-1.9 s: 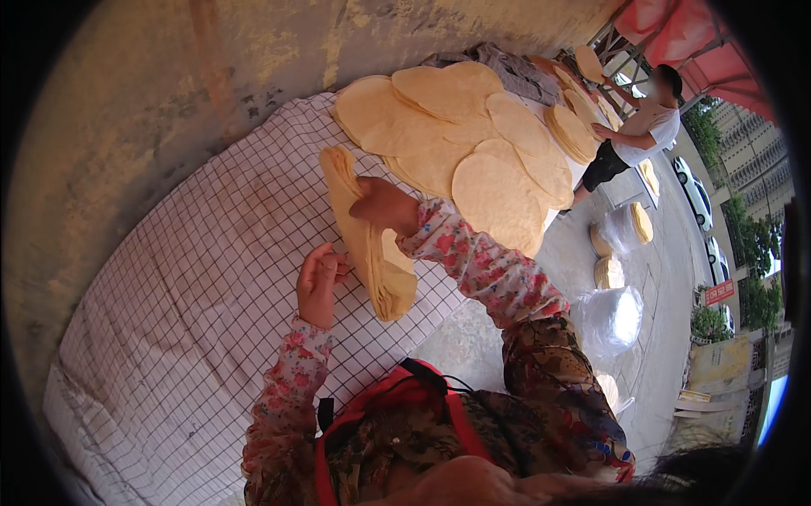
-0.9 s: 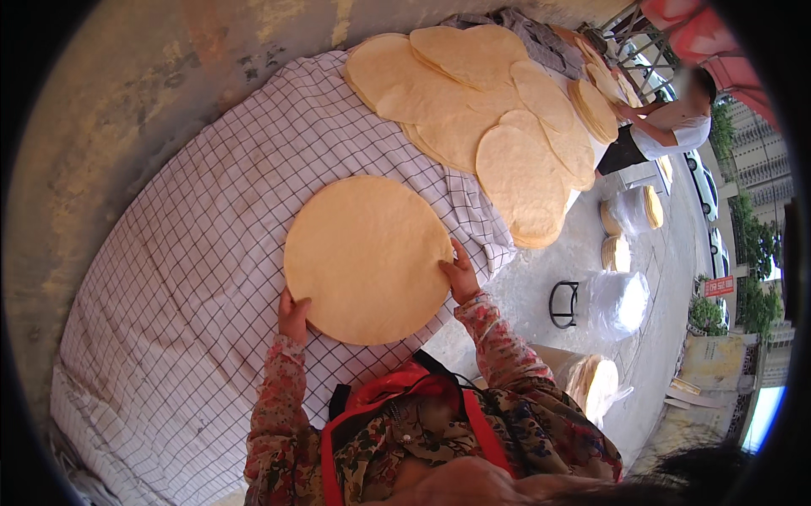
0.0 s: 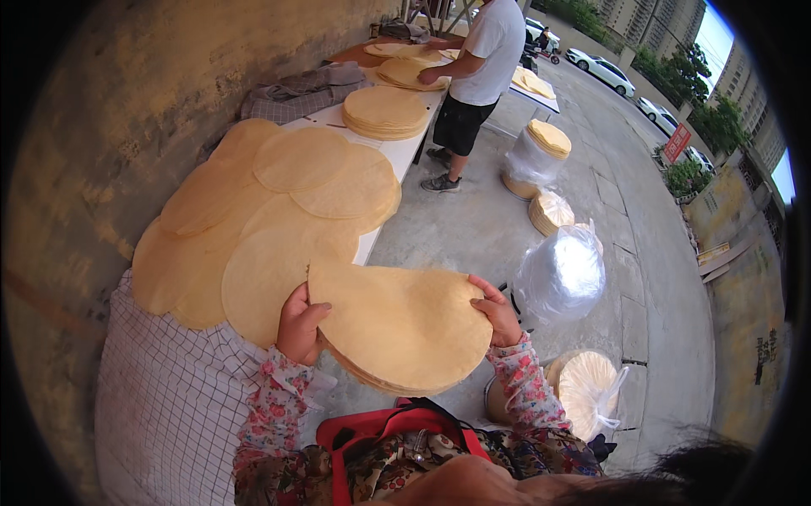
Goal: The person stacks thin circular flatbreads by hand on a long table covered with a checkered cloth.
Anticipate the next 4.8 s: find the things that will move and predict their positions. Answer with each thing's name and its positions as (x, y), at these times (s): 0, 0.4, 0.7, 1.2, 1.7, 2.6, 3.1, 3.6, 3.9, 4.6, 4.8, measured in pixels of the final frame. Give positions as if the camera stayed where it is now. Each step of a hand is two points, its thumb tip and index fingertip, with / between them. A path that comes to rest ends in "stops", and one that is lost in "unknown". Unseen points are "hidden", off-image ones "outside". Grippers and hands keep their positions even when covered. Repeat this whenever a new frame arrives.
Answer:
stack of round flatbreads: (399, 325) (463, 213) (457, 149) (408, 67) (374, 112) (379, 112) (379, 114) (380, 114) (378, 111) (379, 110) (374, 122)
left hand: (328, 306)/(335, 279) (410, 182)/(414, 171) (413, 134)/(414, 127) (380, 61)/(375, 56) (348, 127)/(346, 130) (357, 133)/(353, 134) (359, 134)/(355, 135) (348, 121)/(337, 123) (342, 116)/(328, 116) (361, 125)/(346, 122) (376, 169)/(370, 167)
right hand: (474, 302)/(468, 278) (513, 206)/(507, 188) (502, 143)/(496, 128) (446, 60)/(440, 50) (407, 100)/(400, 95) (414, 99)/(406, 93) (417, 102)/(409, 95) (413, 97)/(406, 101) (412, 93)/(405, 97) (403, 111)/(401, 100) (398, 114)/(396, 102)

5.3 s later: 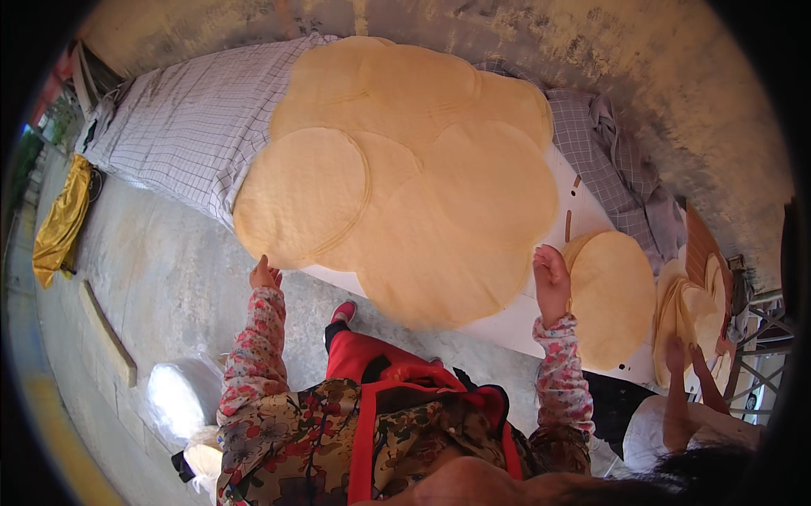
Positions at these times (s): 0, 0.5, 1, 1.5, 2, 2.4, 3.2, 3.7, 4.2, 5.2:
gathered bunch of thin flatbreads: (302, 192) (301, 196) (305, 192) (310, 119) (426, 229) (493, 170) (486, 169) (517, 157) (492, 168) (476, 143)
thin round flatbread: hidden (423, 86) (423, 86) (423, 86) (423, 86) (423, 86) (423, 86) (423, 86) (422, 85) (450, 45)
left hand: (264, 254)/(268, 258) (253, 245)/(260, 245) (263, 239)/(266, 239) (289, 228)/(315, 236) (383, 239)/(392, 238) (422, 190)/(429, 198) (456, 179)/(452, 184) (417, 132)/(410, 132) (392, 98)/(393, 104) (445, 30)/(444, 33)
right hand: (535, 264)/(541, 248) (380, 196)/(392, 199) (369, 183)/(373, 183) (413, 126)/(418, 105) (446, 316)/(472, 314) (560, 204)/(565, 202) (443, 206)/(461, 195) (546, 186)/(553, 183) (475, 217)/(477, 207) (474, 210)/(471, 184)

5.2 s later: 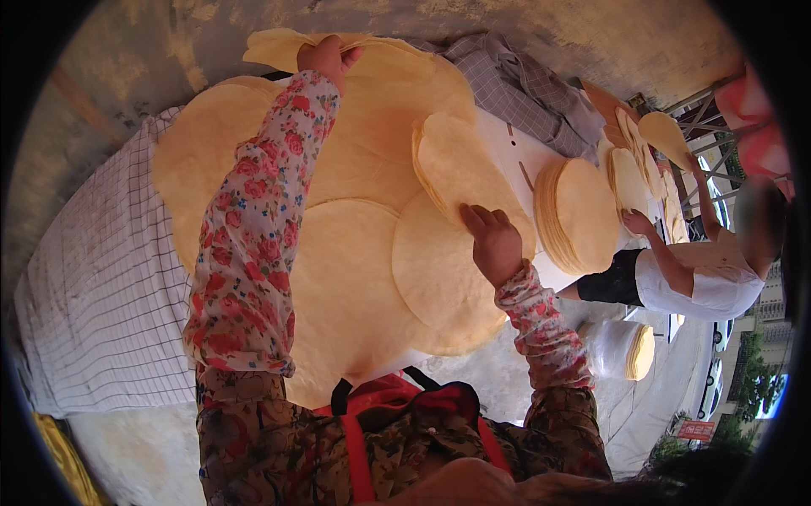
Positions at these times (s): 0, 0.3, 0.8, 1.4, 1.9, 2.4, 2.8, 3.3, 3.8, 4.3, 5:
gathered bunch of thin flatbreads: (469, 177) (451, 243) (452, 246) (455, 246) (447, 241) (457, 265) (463, 249) (448, 244) (467, 242) (505, 221) (473, 254)
thin round flatbread: (342, 53) (506, 98) (459, 245) (464, 248) (451, 240) hidden hidden hidden hidden hidden hidden
thin round flatbread: (209, 145) (209, 145) (209, 145) (221, 145) (307, 34) (470, 249) (466, 247) hidden hidden hidden hidden
left hand: (339, 38)/(334, 42) (498, 61)/(495, 49) (340, 212)/(334, 203) (228, 179)/(246, 183) (330, 9)/(335, 7) (438, 283)/(435, 279) (411, 266)/(429, 263) (415, 269)/(427, 264) (422, 274)/(428, 277) (391, 274)/(387, 276) (428, 277)/(423, 281)
right hand: (480, 232)/(465, 209) (430, 308)/(423, 279) (475, 315)/(464, 301) (478, 312)/(472, 301) (467, 312)/(458, 300) (507, 324)/(517, 306) (432, 293)/(440, 269) (505, 268)/(502, 264) (428, 291)/(427, 279) (481, 286)/(478, 281) (429, 302)/(430, 291)

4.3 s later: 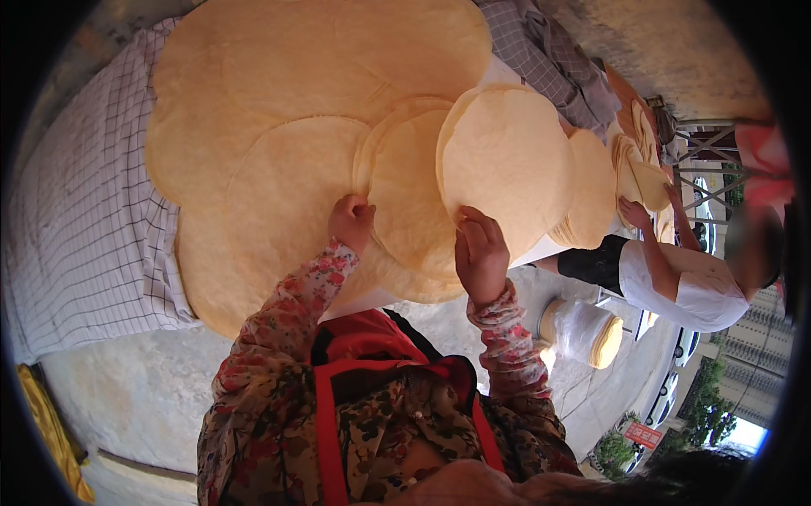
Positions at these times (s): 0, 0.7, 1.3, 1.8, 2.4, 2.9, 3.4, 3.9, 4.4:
gathered bunch of thin flatbreads: (504, 167) (461, 198) (467, 195) (531, 164) (472, 199) (476, 185) (540, 170) (452, 185) (501, 170)
left hand: (369, 207)/(364, 209) (408, 214)/(403, 218) (385, 206)/(374, 197) (385, 221)/(380, 220) (409, 220)/(407, 217) (390, 213)/(384, 211) (371, 180)/(360, 168) (373, 190)/(366, 195) (363, 189)/(356, 182)
right hand: (467, 232)/(465, 225) (406, 240)/(408, 229) (440, 240)/(436, 233) (585, 208)/(580, 190) (450, 246)/(453, 233) (438, 233)/(437, 220) (559, 212)/(556, 196) (408, 220)/(409, 209) (525, 197)/(525, 188)

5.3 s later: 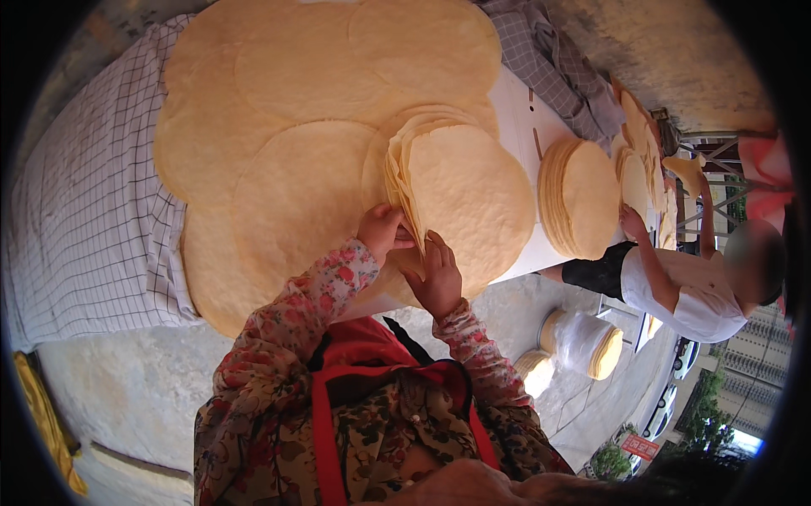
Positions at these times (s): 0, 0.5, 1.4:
gathered bunch of thin flatbreads: (465, 205) (506, 156) (471, 185)
left hand: (403, 209)/(407, 215) (379, 209)/(373, 212) (391, 216)/(379, 210)
right hand: (420, 259)/(430, 238) (467, 216)/(467, 206) (446, 227)/(442, 220)

